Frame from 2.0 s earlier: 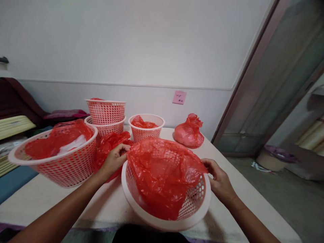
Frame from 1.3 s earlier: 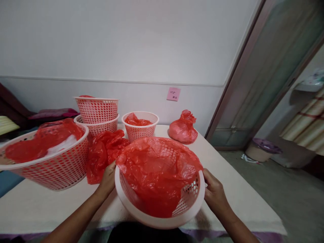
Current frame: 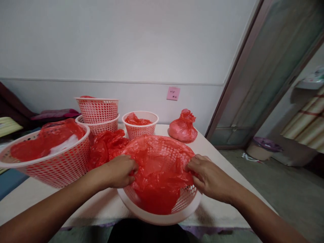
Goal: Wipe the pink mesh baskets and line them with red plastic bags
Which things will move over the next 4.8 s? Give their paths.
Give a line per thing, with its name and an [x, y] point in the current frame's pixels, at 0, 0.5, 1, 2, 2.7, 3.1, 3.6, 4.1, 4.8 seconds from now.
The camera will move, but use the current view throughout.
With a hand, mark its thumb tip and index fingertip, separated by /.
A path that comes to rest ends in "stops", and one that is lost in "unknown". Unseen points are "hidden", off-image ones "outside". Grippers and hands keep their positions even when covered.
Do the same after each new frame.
red plastic liner bag: [158, 171] [158, 172] [157, 171] [159, 165] [158, 168] [158, 167] [157, 168] [161, 167] [163, 162]
left hand: [134, 176]/[133, 178] [142, 177]/[141, 179] [146, 195]/[143, 187] [182, 186]/[173, 189] [165, 195]/[166, 176] [156, 160]/[149, 166] [158, 158]/[149, 165] [165, 184]/[164, 169] [172, 183]/[172, 175]
right hand: [195, 175]/[191, 178] [188, 177]/[185, 179] [198, 174]/[201, 181] [206, 176]/[198, 167] [195, 169]/[189, 165] [194, 156]/[193, 160] [182, 169]/[174, 152] [200, 175]/[194, 167] [200, 177]/[195, 176]

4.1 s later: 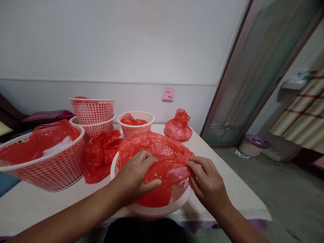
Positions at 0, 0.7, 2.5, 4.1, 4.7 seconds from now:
red plastic liner bag: [154, 165] [157, 160] [154, 176] stops
left hand: [159, 180]/[158, 166] [165, 179]/[165, 172] [106, 170]/[108, 174] [124, 147]/[126, 153] [128, 147]/[127, 148]
right hand: [191, 171]/[185, 164] [191, 172]/[186, 171] unknown

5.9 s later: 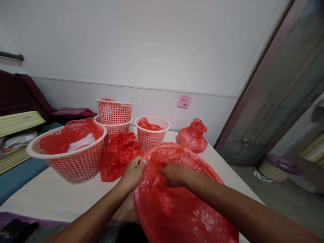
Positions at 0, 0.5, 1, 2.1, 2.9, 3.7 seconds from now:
pink mesh basket: [185, 199] [187, 197] [180, 199] [181, 197] [186, 206] [181, 200]
left hand: [148, 160]/[146, 166] [151, 164]/[151, 171] [142, 161]/[138, 169] [136, 196]/[141, 200] outside/[206, 230] [175, 237]/outside
right hand: [167, 184]/[161, 174] [165, 200]/[162, 196] [180, 159]/[177, 159] [214, 173]/[209, 177] [240, 223]/[228, 205] [249, 202]/[238, 191]

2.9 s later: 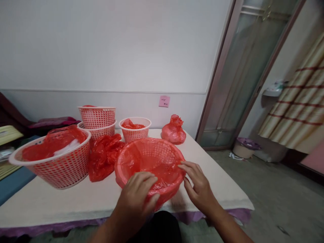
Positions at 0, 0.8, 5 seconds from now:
left hand: [154, 193]/[157, 180] [146, 197]/[144, 201] unknown
right hand: [187, 177]/[179, 168] [194, 164]/[189, 159] [158, 188]/[158, 190]

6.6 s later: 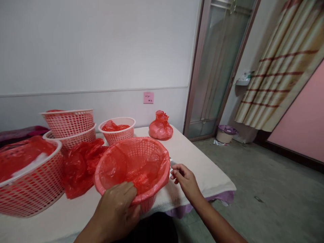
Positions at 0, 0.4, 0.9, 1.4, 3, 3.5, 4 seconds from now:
pink mesh basket: [133, 173] [132, 174] [133, 173] [131, 175] [156, 165] [135, 167] [137, 168]
red plastic liner bag: [133, 168] [132, 167] [133, 167] [131, 173] [158, 161] [134, 158] [137, 159]
left hand: [133, 201]/[132, 205] [136, 197]/[131, 202] [135, 194]/[134, 201] [135, 205]/[133, 213] unknown
right hand: [174, 169]/[172, 168] [165, 177]/[163, 163] [172, 188]/[167, 181] [169, 154]/[170, 148] [182, 175]/[182, 171] [160, 155]/[161, 157] [167, 176]/[168, 177]

